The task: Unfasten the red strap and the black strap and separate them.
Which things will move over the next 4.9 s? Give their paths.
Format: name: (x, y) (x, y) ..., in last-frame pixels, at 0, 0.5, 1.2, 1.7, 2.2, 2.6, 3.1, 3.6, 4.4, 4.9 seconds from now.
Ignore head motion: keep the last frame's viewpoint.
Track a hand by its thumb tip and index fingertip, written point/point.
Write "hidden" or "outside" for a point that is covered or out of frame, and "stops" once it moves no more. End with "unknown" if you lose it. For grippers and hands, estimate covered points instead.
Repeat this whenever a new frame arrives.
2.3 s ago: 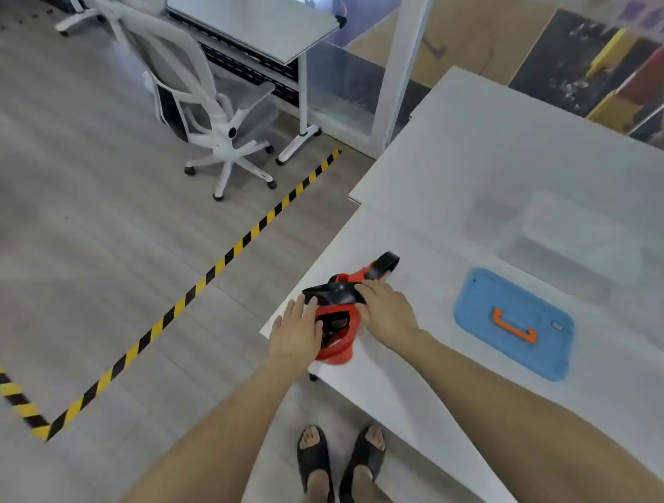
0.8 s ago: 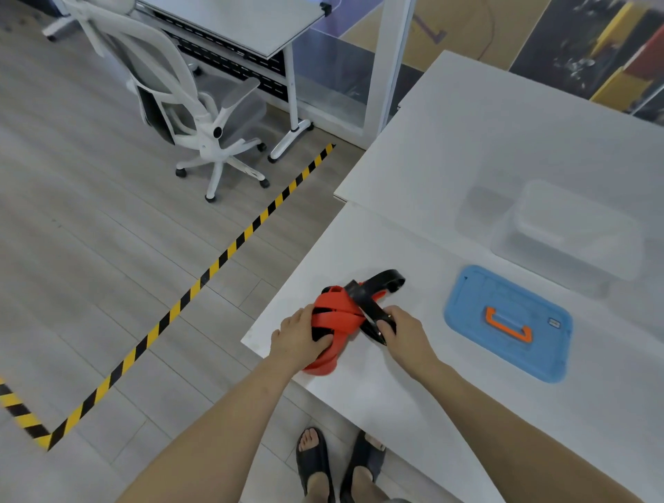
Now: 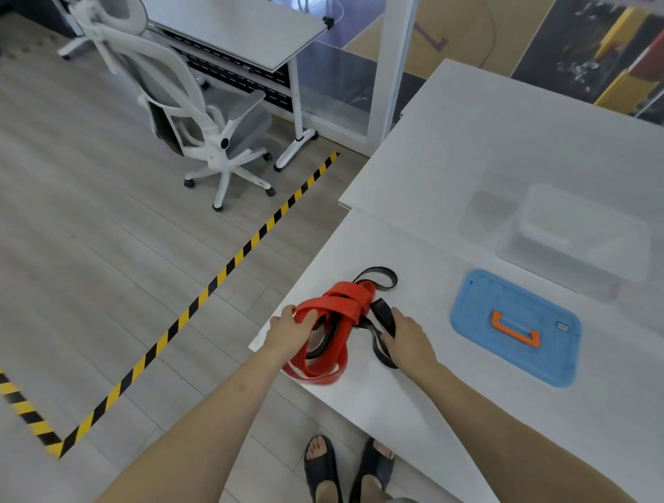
red strap: (330, 327) (333, 333) (333, 335) (336, 338) (346, 338) (357, 342) (360, 346) (366, 347) (380, 287) (373, 261)
black strap: (380, 316) (379, 323) (384, 336) (384, 336) (384, 336) (391, 345) (398, 343) (397, 344) (357, 325) (355, 324)
left hand: (314, 311)/(297, 309) (323, 316)/(315, 306) (318, 322)/(303, 304) (317, 332)/(326, 329) (315, 339)/(321, 330) (338, 328)/(345, 319) (351, 335)/(352, 338) (355, 332)/(355, 334) (316, 313)/(325, 314) (308, 328)/(310, 325)
right hand: (384, 335)/(391, 321) (371, 348)/(385, 329) (345, 316)/(352, 301) (349, 330)/(353, 327) (360, 306)/(367, 289) (365, 306)/(375, 289) (375, 308)/(384, 304) (372, 309)/(374, 293) (408, 228)/(408, 216) (402, 197)/(399, 182)

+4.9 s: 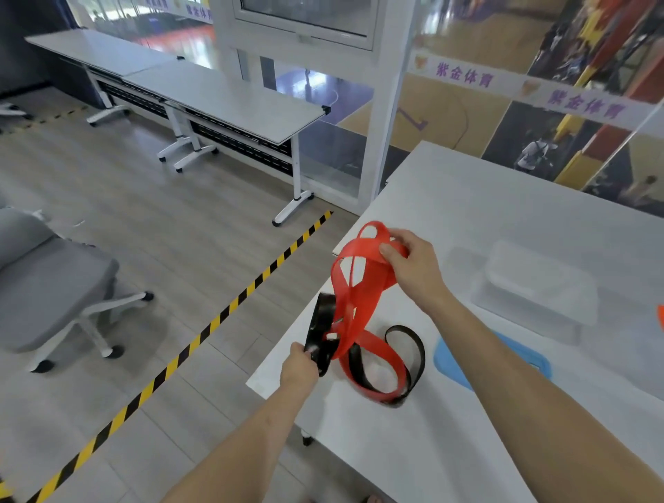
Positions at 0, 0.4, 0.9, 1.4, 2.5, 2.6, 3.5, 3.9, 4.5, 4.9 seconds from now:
red strap: (363, 296) (360, 327) (362, 328) (375, 317) (321, 320) (314, 312) (299, 338) (317, 347) (316, 339) (298, 333)
black strap: (348, 347) (343, 358) (338, 374) (356, 362) (377, 349) (377, 349) (377, 349) (372, 361) (378, 357) (359, 349)
left hand: (305, 360)/(307, 357) (309, 353)/(312, 358) (318, 375)/(319, 389) (364, 346)/(328, 305) (311, 300)/(313, 300) (304, 295)/(306, 294) (285, 313)/(288, 312) (312, 329)/(310, 323) (333, 342)/(316, 324) (306, 336)/(290, 321)
right hand: (385, 245)/(383, 234) (383, 292)/(383, 283) (384, 292)/(379, 284) (392, 272)/(384, 261) (384, 385)/(387, 376) (383, 403)/(393, 389) (360, 340)/(361, 345) (348, 325)/(352, 332) (331, 318)/(327, 323) (342, 384)/(334, 376)

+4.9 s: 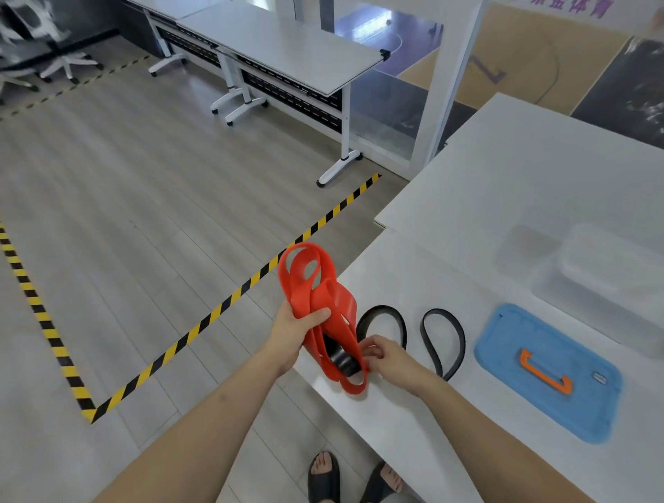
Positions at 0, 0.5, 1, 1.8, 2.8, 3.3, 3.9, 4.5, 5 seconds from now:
red strap: (324, 306) (309, 289) (321, 284) (336, 298) (346, 293) (348, 309) (332, 325) (323, 313) (315, 275)
black strap: (386, 337) (384, 335) (411, 382) (421, 388) (413, 363) (413, 347) (415, 351) (412, 339) (400, 335)
left hand: (331, 311)/(317, 292) (306, 281)/(297, 267) (318, 267)/(305, 258) (336, 298)/(293, 250) (345, 315)/(307, 240) (348, 334)/(319, 255) (320, 316)/(296, 261) (323, 298)/(287, 262) (311, 271)/(278, 238)
right hand: (366, 364)/(359, 354) (359, 350)/(349, 348) (360, 344)/(365, 352) (363, 350)/(366, 356) (367, 336)/(368, 340) (404, 306)/(398, 312) (399, 307)/(396, 312) (454, 294)/(446, 301) (408, 348)/(413, 355)

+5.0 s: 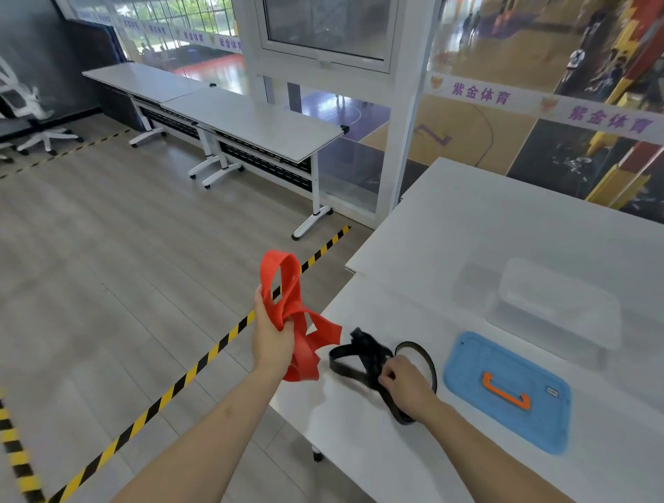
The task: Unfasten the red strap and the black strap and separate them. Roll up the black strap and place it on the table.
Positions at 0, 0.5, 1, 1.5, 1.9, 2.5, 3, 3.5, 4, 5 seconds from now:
red strap: (295, 316) (334, 348) (474, 450) (529, 496) outside outside outside stops
black strap: (376, 368) (382, 381) (379, 378) (379, 378) (379, 378) (379, 378) (379, 378) (375, 378) (369, 370) outside
left hand: (290, 310)/(261, 283) (307, 326)/(324, 307) (448, 422)/(474, 406) (513, 484)/(520, 457) outside/(465, 474) (474, 492)/(446, 450) (375, 410)/(366, 386) (349, 377)/(352, 378) (348, 375)/(357, 370) outside/(605, 467)
right hand: (382, 377)/(386, 382) (395, 378)/(390, 370) (525, 466)/(532, 437) outside outside outside (431, 428)/(433, 405) (393, 376)/(415, 372) (377, 409)/(389, 383) outside

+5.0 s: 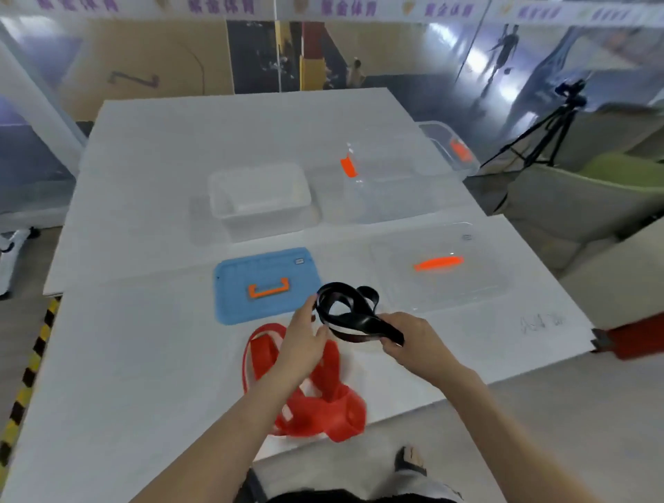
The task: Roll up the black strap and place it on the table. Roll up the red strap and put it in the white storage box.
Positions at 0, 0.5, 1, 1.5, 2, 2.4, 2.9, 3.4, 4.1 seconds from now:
red strap: (309, 392) (309, 392) (309, 392) (309, 392) (309, 392) (309, 392) (302, 384) (305, 386) (328, 359)
black strap: (355, 313) (472, 335) (485, 332) (500, 333) (493, 323) stops
left hand: (325, 325)/(319, 295) (450, 346)/(444, 323) (470, 358)/(449, 332) (468, 357)/(449, 332) (408, 359)/(396, 337) (304, 374)/(298, 354) (253, 393)/(253, 366) (253, 382)/(254, 363) (318, 291)/(317, 273)
right hand: (386, 341)/(376, 330) (508, 351)/(493, 343) (517, 349)/(496, 329) (503, 345)/(493, 321) (444, 343)/(431, 325) (353, 365)/(343, 350) (315, 357)/(319, 339) (313, 339)/(314, 328) (326, 267)/(322, 259)

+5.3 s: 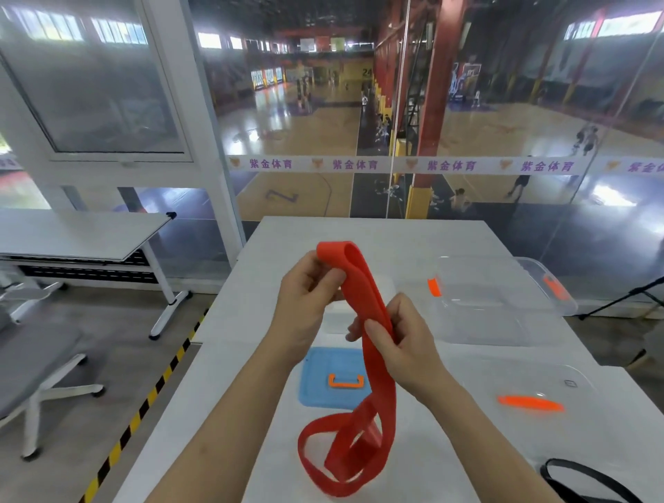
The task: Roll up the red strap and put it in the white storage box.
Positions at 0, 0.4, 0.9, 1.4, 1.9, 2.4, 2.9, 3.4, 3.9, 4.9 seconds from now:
red strap: (376, 368) (367, 361) (381, 375) (375, 384) (378, 391) (382, 388) (382, 382) (338, 362) (342, 364) (339, 369)
left hand: (336, 269)/(345, 256) (328, 261)/(329, 242) (327, 334)/(324, 307) (345, 357)/(345, 303) (339, 335)/(341, 319) (349, 345)/(339, 344) (350, 318)/(357, 318) (323, 279)/(347, 284) (320, 283)/(341, 284) (307, 285)/(337, 282)
right hand: (371, 319)/(379, 322) (359, 316)/(369, 314) (374, 316)/(383, 313) (364, 328)/(373, 320) (365, 343)/(369, 329) (362, 338)/(367, 329) (367, 329)/(373, 320) (339, 339)/(354, 317) (340, 346)/(353, 327) (350, 339)/(356, 321)

